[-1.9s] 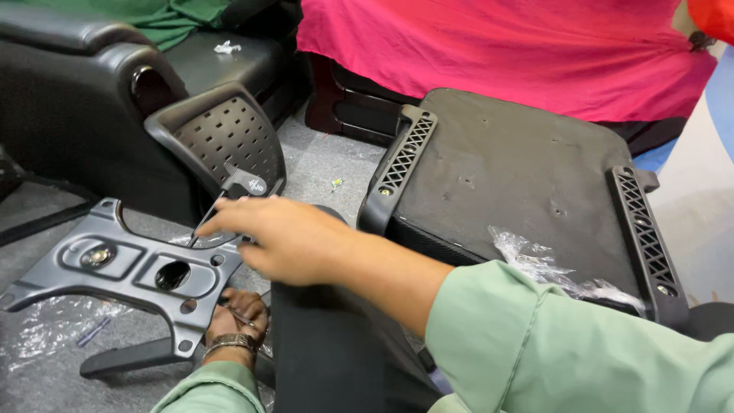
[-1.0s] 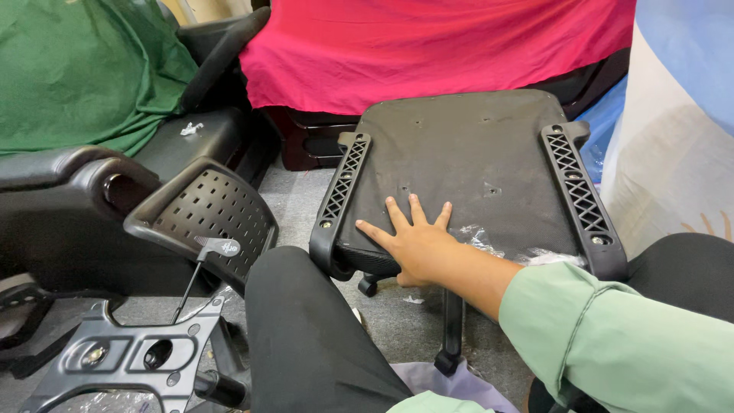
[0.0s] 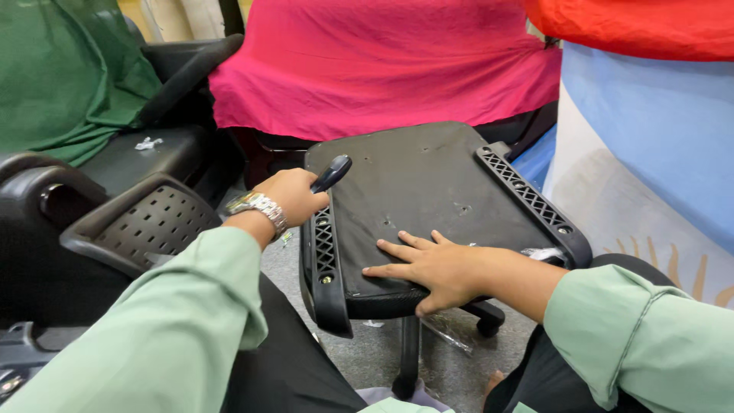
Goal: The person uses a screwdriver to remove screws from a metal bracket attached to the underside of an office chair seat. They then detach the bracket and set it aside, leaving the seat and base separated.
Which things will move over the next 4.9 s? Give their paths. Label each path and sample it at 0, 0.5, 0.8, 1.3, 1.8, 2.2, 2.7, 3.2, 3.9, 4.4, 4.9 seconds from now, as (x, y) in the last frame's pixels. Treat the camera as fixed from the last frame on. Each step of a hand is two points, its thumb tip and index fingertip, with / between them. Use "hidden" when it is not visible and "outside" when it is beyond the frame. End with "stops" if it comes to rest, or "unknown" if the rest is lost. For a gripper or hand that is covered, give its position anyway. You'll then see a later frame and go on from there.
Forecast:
black office chair seat with armrests: (419, 206) (412, 195) (418, 196) (437, 187) (430, 179) (408, 172) (417, 195) (409, 207) (400, 189) (397, 202) (396, 192)
black-handled screwdriver: (319, 186) (346, 203) (381, 216) (357, 178) (300, 188) (249, 217) (217, 195) (254, 240) (245, 225) (238, 233) (227, 208)
left hand: (321, 199)/(311, 195) (346, 214)/(332, 209) (383, 229)/(365, 223) (362, 192)/(346, 188) (308, 198)/(294, 204) (262, 201)/(251, 223) (237, 185)/(231, 207) (272, 225)/(259, 249) (269, 211)/(253, 233) (258, 223)/(241, 245) (245, 195)/(244, 218)
right hand: (422, 313)/(369, 268) (441, 226)/(444, 189) (452, 221)/(457, 182) (473, 181)/(464, 163) (486, 175)/(484, 150) (509, 162)/(520, 178) (521, 167)/(526, 181) (522, 192)/(519, 209) (515, 168)/(510, 194) (515, 182)/(514, 209) (515, 179)/(534, 177)

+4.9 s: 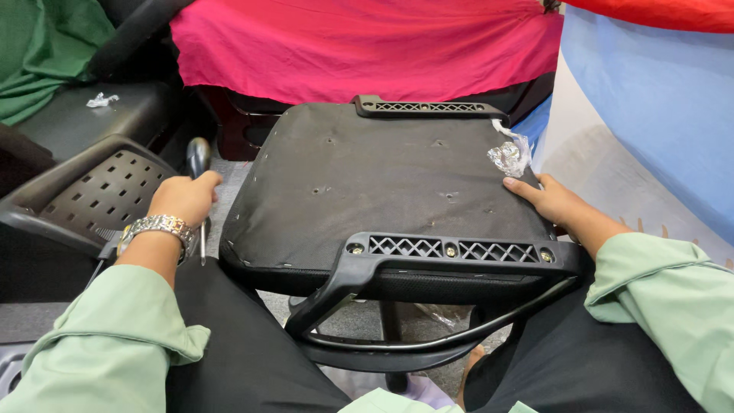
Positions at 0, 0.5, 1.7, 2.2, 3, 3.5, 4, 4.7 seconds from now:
black-handled screwdriver: (201, 189) (420, 181) (479, 196) (474, 200) (388, 171) (343, 165) (352, 165) (343, 173)
bunch of brass screws: hidden hidden (432, 182) (405, 177) stops
left hand: (221, 177)/(219, 201) (437, 187)/(420, 191) (420, 174)/(414, 156) (395, 165)/(400, 158) (345, 232)/(350, 228) (347, 240)/(350, 234) (341, 229)/(346, 232) (341, 230)/(345, 231)
right hand: (508, 182)/(527, 182) (439, 142)/(433, 166) (453, 156)/(452, 168) (455, 155)/(452, 165) (370, 130)/(379, 100) (307, 131)/(324, 84) (320, 130)/(336, 84) (322, 142)/(300, 101)

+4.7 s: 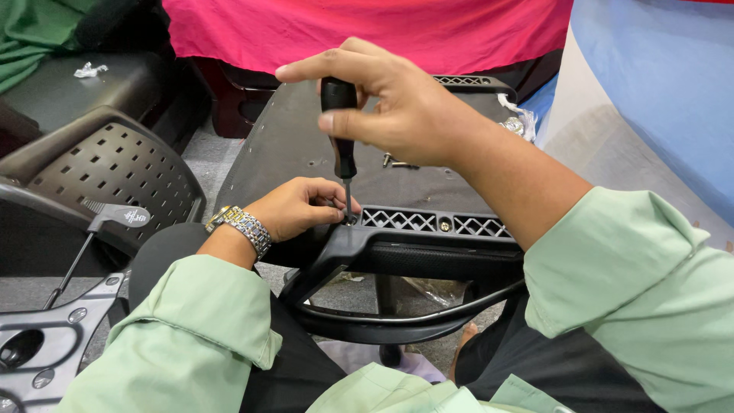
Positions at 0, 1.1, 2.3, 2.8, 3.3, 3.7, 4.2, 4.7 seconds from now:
left hand: (341, 216)/(345, 217) (304, 126)/(331, 134) (358, 142)/(347, 138) (363, 147)/(342, 147) (361, 145)/(343, 150) (342, 134)/(349, 142) (342, 129)/(346, 139) (360, 147)/(339, 137)
right hand: (322, 121)/(298, 76) (350, 85)/outside (340, 80)/(337, 66) (328, 102)/(354, 64) (328, 106)/(331, 47) (339, 95)/(344, 55) (336, 89)/(350, 51) (331, 108)/(335, 50)

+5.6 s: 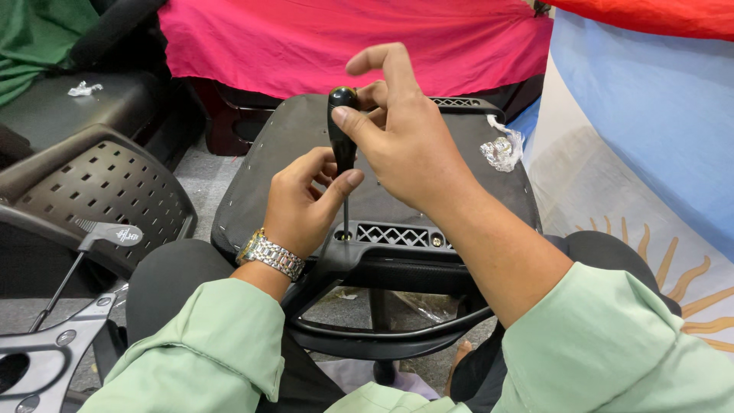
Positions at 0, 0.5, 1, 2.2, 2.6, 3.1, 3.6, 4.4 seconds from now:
black-handled screwdriver: (344, 165) (349, 166) (351, 165) (345, 163) (345, 165) (327, 161) (319, 195) (317, 203)
left hand: (353, 168)/(341, 164) (346, 161)/(346, 146) (353, 166)/(345, 156) (355, 164)/(339, 159) (354, 162)/(336, 159) (331, 150)/(323, 162) (321, 161)/(322, 188) (320, 175)/(318, 203)
right hand: (340, 113)/(353, 68) (344, 108)/(344, 77) (343, 120)/(352, 83) (337, 117)/(340, 80) (336, 115)/(342, 77) (359, 137)/(351, 122) (358, 236)/(348, 231) (350, 231)/(338, 233)

